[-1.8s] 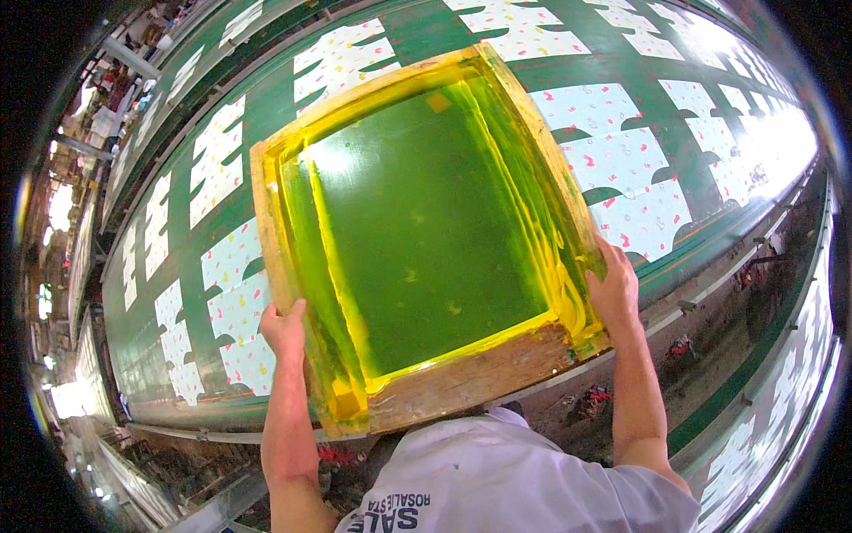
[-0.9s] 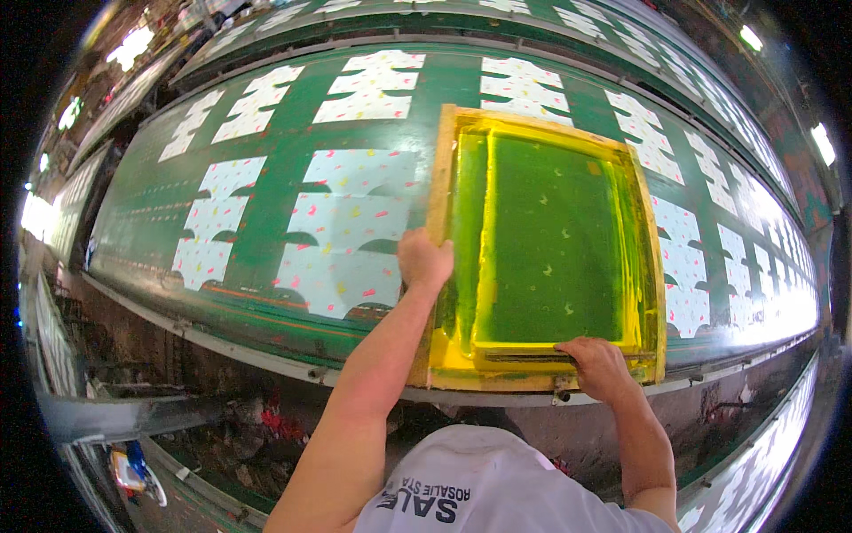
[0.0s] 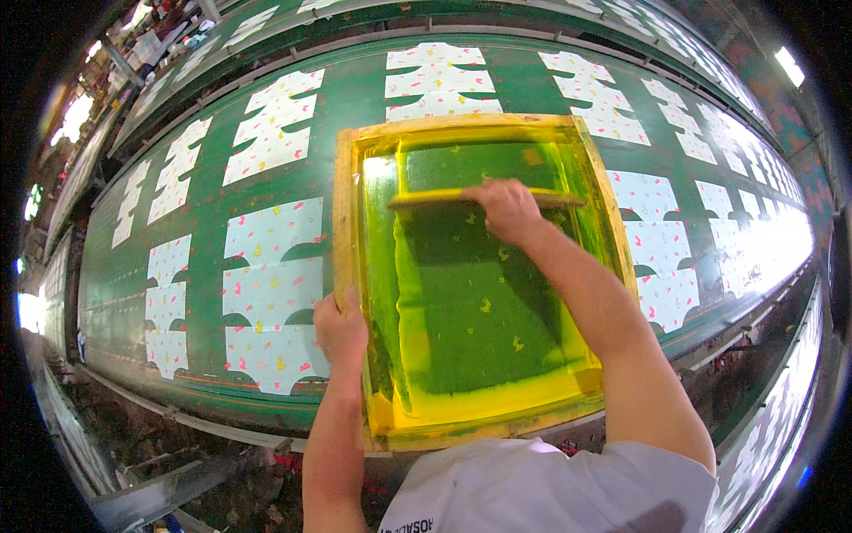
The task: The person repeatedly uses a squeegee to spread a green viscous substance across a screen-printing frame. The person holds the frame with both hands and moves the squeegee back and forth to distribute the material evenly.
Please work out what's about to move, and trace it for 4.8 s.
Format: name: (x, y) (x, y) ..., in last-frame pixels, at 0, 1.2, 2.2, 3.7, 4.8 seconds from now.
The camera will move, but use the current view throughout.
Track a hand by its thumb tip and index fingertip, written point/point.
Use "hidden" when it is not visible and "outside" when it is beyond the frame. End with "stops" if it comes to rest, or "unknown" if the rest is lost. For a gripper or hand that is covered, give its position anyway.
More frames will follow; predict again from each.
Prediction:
wooden screen-printing frame with green mesh: (479, 273) (482, 282) (491, 271) (563, 260) (659, 254)
wooden squeegee with yellow blade: (486, 200) (503, 267) (513, 408) (564, 393) (673, 353)
left hand: (350, 290)/(344, 293) (338, 289)/(331, 284) (351, 282)/(329, 291) (381, 283)/(370, 276) (556, 273)/(541, 272)
right hand: (491, 211)/(468, 193) (510, 269)/(486, 259) (513, 441)/(509, 417) (668, 306)/(671, 276) (715, 300)/(722, 278)

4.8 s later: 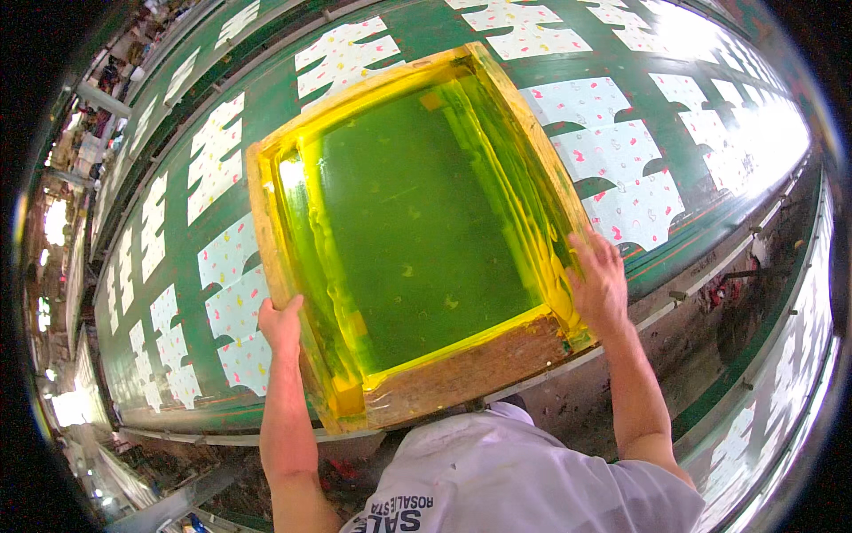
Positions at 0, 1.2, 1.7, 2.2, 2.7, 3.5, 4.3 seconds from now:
wooden screen-printing frame with green mesh: (415, 237) (410, 255) (408, 255) (408, 236) (413, 243) (422, 248) (432, 236)
wooden squeegee with yellow blade: (463, 370) (465, 367) (411, 207) (377, 104) (385, 150) (469, 356) (467, 361)
left hand: (298, 297)/(287, 299) (301, 277)/(281, 276) (294, 283)/(281, 283) (285, 300)/(275, 300) (286, 295)/(277, 294) (302, 277)/(279, 273) (291, 282)/(276, 294)
right hand: (576, 270)/(573, 235) (481, 377)/(452, 361) (418, 217)/(398, 205) (382, 107)/(366, 98) (388, 148)/(376, 145) (476, 367)/(452, 352) (586, 289)/(589, 263)

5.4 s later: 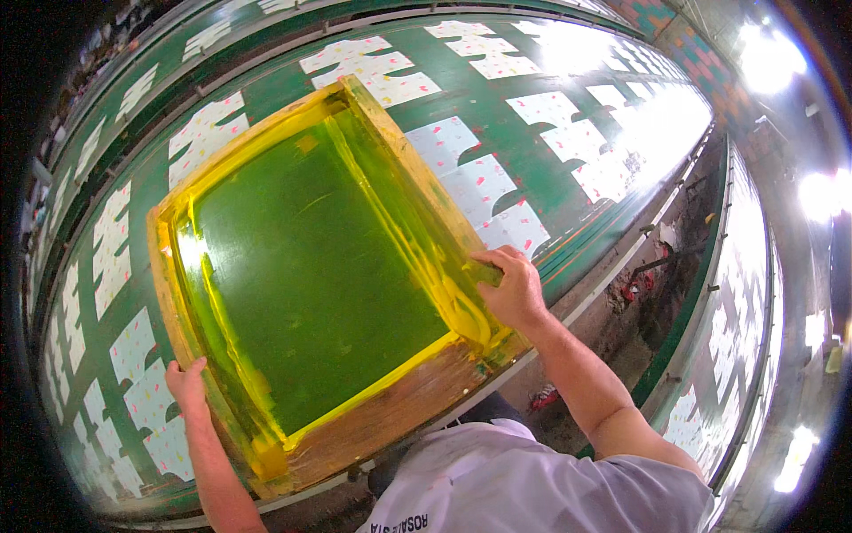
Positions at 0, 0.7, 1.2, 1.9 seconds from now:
wooden screen-printing frame with green mesh: (322, 282) (460, 210) (457, 213) (455, 226)
wooden squeegee with yellow blade: (383, 410) (528, 313) (528, 315) (532, 299)
left hand: (199, 357)/(192, 358) (328, 290)/(312, 292) (330, 294)/(314, 298) (348, 272)/(321, 277)
right hand: (485, 285)/(475, 255) (583, 224)/(578, 200) (572, 245)/(566, 218) (541, 307)/(515, 300)

